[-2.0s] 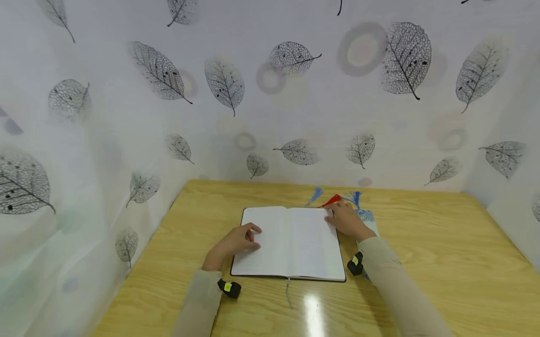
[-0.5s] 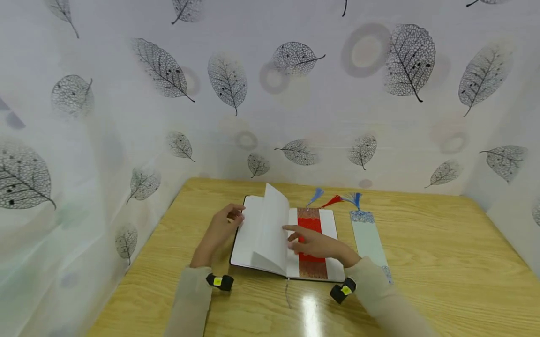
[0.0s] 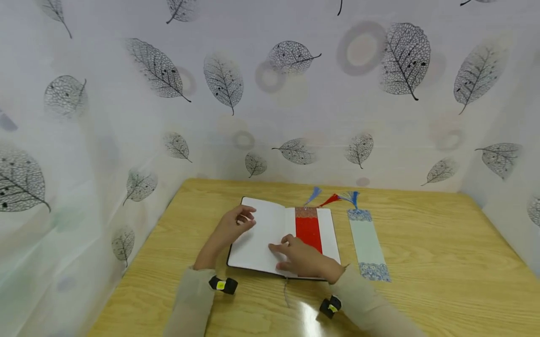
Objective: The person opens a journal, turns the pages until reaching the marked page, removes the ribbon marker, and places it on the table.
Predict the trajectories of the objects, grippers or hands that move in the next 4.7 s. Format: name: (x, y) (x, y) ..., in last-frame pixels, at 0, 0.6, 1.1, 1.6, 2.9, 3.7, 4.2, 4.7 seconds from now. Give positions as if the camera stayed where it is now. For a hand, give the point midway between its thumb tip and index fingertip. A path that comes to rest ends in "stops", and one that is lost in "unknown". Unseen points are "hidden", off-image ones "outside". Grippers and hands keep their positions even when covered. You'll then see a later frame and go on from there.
red bookmark with blue tassel: (309, 238) (309, 238) (309, 238) (308, 241) (307, 243) (311, 253) (311, 258) (317, 250)
left hand: (254, 217) (260, 233) (259, 239) stops
right hand: (272, 258) (271, 261) (298, 224) (313, 212) (308, 217) (309, 228) (311, 230) (327, 216)

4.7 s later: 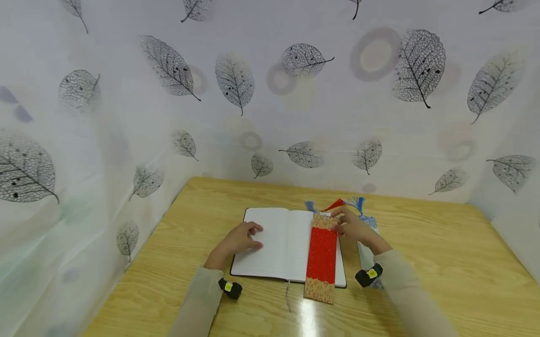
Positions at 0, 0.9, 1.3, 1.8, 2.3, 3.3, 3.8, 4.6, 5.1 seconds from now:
red bookmark with blue tassel: (322, 255) (388, 244) (401, 255) (400, 255) (400, 254) (397, 248) stops
left hand: (263, 240) (262, 239) (262, 239) (262, 238) (262, 239) (262, 239) (262, 239) (260, 238) (247, 218)
right hand: (332, 221) (400, 213) (404, 223) (401, 223) (402, 234) (354, 214) (329, 218) (331, 212) (303, 229)

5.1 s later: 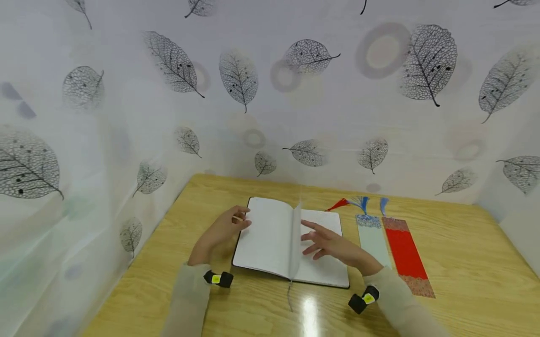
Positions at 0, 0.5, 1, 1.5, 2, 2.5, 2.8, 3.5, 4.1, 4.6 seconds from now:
left hand: (249, 217) (258, 216) (267, 235) (266, 238) (266, 238) (266, 239) (266, 239) (257, 229) (258, 216) (270, 235)
right hand: (306, 229) (279, 256) (282, 252) (326, 217) (328, 216) (334, 217) (335, 224) (305, 238) (279, 256) (279, 255)

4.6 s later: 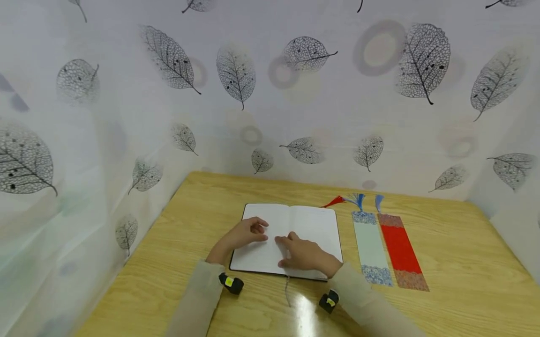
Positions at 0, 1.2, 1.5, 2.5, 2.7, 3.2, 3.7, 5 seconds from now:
left hand: (267, 232) (264, 236) (264, 236) (261, 235) (255, 227) (245, 207) (256, 212) (265, 237)
right hand: (277, 252) (326, 216) (324, 211) (329, 212) (330, 212) (297, 227) (274, 249) (320, 215)

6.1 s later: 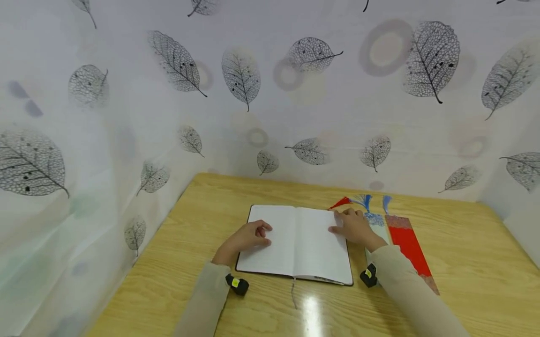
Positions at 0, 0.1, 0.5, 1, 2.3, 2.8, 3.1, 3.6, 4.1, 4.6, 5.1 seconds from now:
left hand: (271, 238) (270, 238) (270, 238) (271, 237) (259, 229) (252, 215) (253, 207) (273, 226) (273, 236) (270, 237) (268, 236)
right hand: (331, 220) (331, 221) (331, 220) (331, 221) (334, 212) (307, 230) (288, 244) (282, 257) (313, 224) (331, 217) (336, 214)

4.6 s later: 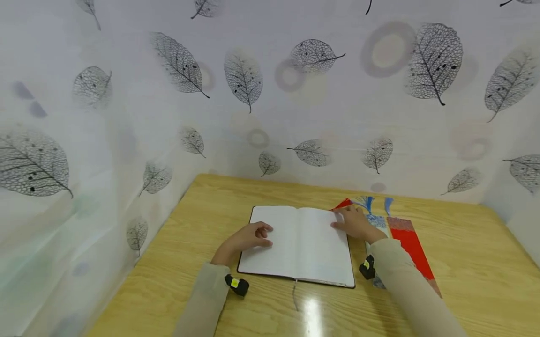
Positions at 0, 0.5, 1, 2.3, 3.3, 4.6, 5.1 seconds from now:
cream bookmark with red tassel: hidden hidden (332, 278) (332, 278) (340, 249) (405, 220) (440, 249)
left hand: (272, 238) (270, 237) (263, 232) (274, 230) (272, 236) (253, 219) (255, 209)
right hand: (332, 218) (337, 216) (338, 217) (280, 266) (335, 229) (415, 196) (446, 227)

